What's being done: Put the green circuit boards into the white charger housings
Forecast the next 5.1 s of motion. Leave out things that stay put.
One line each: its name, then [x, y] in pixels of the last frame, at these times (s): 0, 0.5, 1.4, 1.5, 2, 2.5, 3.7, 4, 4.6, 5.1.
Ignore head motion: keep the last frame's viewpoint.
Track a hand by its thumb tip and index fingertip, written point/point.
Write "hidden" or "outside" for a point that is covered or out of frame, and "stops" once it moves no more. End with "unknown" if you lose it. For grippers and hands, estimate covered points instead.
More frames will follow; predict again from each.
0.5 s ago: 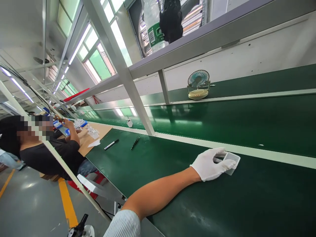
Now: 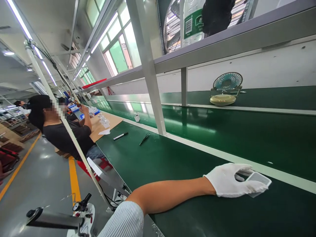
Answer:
white charger housing: [258, 184] [258, 186] [264, 193] [265, 193] [262, 190] [257, 189] [248, 201] [249, 203] stops
green circuit board with white plug: hidden hidden hidden outside outside outside [292, 213] [286, 212] [282, 210] [285, 211]
left hand: [266, 188]/[255, 169] [265, 192]/[254, 171] [265, 200]/[257, 174] [264, 200]/[257, 173] [262, 203]/[259, 171] [265, 208]/[259, 174] [257, 215]/[257, 187] [258, 216]/[260, 189] [255, 215]/[262, 194] [257, 216]/[261, 194]

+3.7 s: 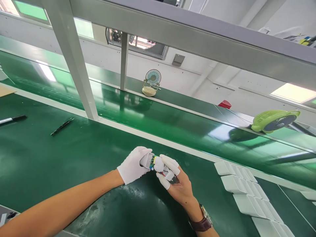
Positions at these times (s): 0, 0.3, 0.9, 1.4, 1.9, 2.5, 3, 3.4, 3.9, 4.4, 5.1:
white charger housing: [146, 161] [146, 162] [146, 163] [146, 163] [146, 163] [147, 165] [149, 164] [149, 164] [150, 165] [152, 164] [150, 161]
green circuit board with white plug: [159, 165] [158, 165] [157, 166] [157, 166] [156, 166] [157, 168] [150, 159] [149, 159] [151, 162] [150, 162] [149, 159]
left hand: [148, 167]/[151, 150] [149, 167]/[152, 152] [148, 167]/[153, 154] [148, 167]/[152, 154] [148, 167]/[152, 155] [150, 168]/[155, 158] [149, 162]/[150, 150] [147, 159]/[149, 145] [147, 167]/[147, 140] [146, 156]/[147, 153] [147, 153]/[145, 154]
right hand: [161, 172]/[162, 158] [160, 172]/[160, 158] [160, 173]/[159, 159] [159, 173]/[160, 159] [159, 173]/[159, 158] [155, 175]/[161, 155] [155, 172]/[150, 162] [152, 172]/[148, 162] [156, 166]/[150, 160] [152, 166]/[149, 157] [152, 166]/[147, 157]

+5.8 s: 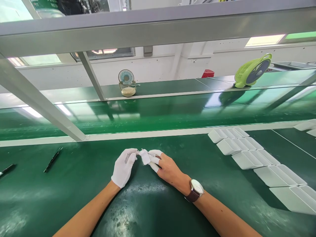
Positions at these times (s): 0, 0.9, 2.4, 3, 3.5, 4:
white charger housing: [148, 159] [149, 161] [150, 159] [150, 159] [139, 155] [131, 164]
green circuit board with white plug: [145, 157] [142, 163] [146, 153] [146, 153] [135, 148] [130, 154]
black tweezers: [53, 159] [53, 159] [56, 164] [170, 161] [174, 150] [163, 159]
left hand: [134, 153]/[137, 151] [149, 168]/[145, 152] [56, 168]/[58, 169] [143, 161]/[134, 146] [143, 144]/[141, 142] [128, 149]/[136, 155]
right hand: [150, 162]/[143, 158] [151, 155]/[145, 156] [147, 182]/[138, 180] [169, 153]/[163, 157] [176, 145]/[170, 140] [155, 162]/[154, 158]

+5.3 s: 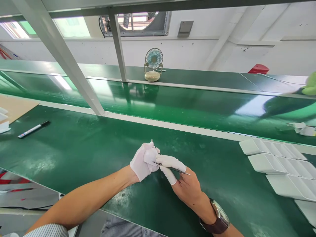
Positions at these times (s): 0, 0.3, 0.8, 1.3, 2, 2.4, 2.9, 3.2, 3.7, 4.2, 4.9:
white charger housing: [151, 157] [151, 158] [152, 159] [150, 154] [151, 156] [152, 157] [151, 159] [152, 158] [148, 150] [149, 150] [158, 160]
green circuit board with white plug: [151, 145] [151, 147] [151, 146] [151, 144] [152, 145] [152, 145] [150, 147] [150, 147] [147, 141] [147, 139] [159, 154]
black tweezers: [172, 169] [171, 170] [170, 165] [185, 161] [174, 168] [174, 170] [170, 174] [172, 174] [192, 150] [186, 150] hidden
left hand: [153, 142]/[156, 150] [152, 145]/[155, 150] [154, 146]/[154, 151] [149, 139]/[158, 148] [152, 141]/[156, 147] [152, 141]/[158, 150] [153, 145]/[156, 152] [154, 147]/[157, 153] [144, 135]/[154, 144] [146, 133]/[155, 142] [143, 142]/[146, 121]
right hand: [163, 166]/[158, 162] [162, 167]/[155, 163] [161, 165]/[154, 163] [173, 160]/[169, 156] [165, 166]/[160, 163] [165, 168]/[160, 164] [161, 172]/[154, 170] [162, 173]/[154, 169] [182, 148]/[179, 145] [177, 148]/[174, 144] [171, 153]/[162, 145]

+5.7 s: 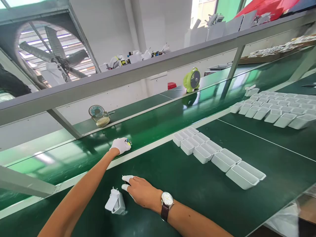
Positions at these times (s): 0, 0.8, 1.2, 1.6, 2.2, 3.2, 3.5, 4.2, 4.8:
white charger housing: [118, 205] [118, 205] [117, 201] [94, 199] [96, 200] [97, 200] [97, 199] [105, 203] [105, 205]
green circuit board with white plug: [114, 200] [114, 200] [117, 195] [92, 189] [95, 190] [97, 190] [96, 190] [101, 192] [102, 193]
black tweezers: hidden hidden [132, 178] [129, 180] [124, 189] [122, 195] [123, 192] [123, 203] [123, 203]
green circuit board with white plug: [127, 143] [153, 170] stops
left hand: [131, 146]/[130, 141] [103, 215]/[112, 174] [124, 202]/[119, 188] [89, 187]/[101, 187] [91, 187]/[102, 189] [90, 187]/[104, 190] [89, 188]/[103, 190] [98, 188]/[109, 191] [98, 189]/[113, 193]
right hand: [130, 188]/[125, 187] [130, 187]/[120, 183] [126, 180]/[125, 174] [122, 181]/[125, 178] [119, 193]/[119, 185] [117, 199]/[118, 195] [118, 197]/[118, 193] [115, 210]/[111, 208] [116, 209]/[110, 210]

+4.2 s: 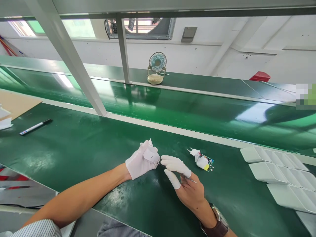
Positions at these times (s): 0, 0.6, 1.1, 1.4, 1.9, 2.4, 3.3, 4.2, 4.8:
white charger housing: [152, 155] [153, 157] [153, 159] [150, 159] [150, 158] [151, 159] [150, 158] [140, 144] [142, 144]
green circuit board with white plug: [150, 144] [151, 145] [151, 146] [149, 147] [149, 146] [149, 147] [147, 146] [141, 137] [141, 137]
black tweezers: [180, 173] [177, 172] [176, 175] [171, 183] [170, 180] [169, 182] [168, 175] [172, 162] [165, 167]
left hand: [147, 138]/[154, 147] [149, 140]/[158, 151] [152, 142]/[158, 151] [153, 143]/[155, 151] [152, 144]/[155, 149] [154, 148]/[155, 150] [153, 146]/[153, 148] [134, 131]/[147, 139] [134, 131]/[147, 139]
right hand: [166, 171]/[163, 167] [166, 170]/[163, 167] [167, 172]/[164, 170] [161, 177]/[156, 177] [162, 176]/[158, 176] [160, 177]/[155, 176] [157, 173]/[155, 172] [166, 161]/[163, 152] [162, 165]/[156, 154]

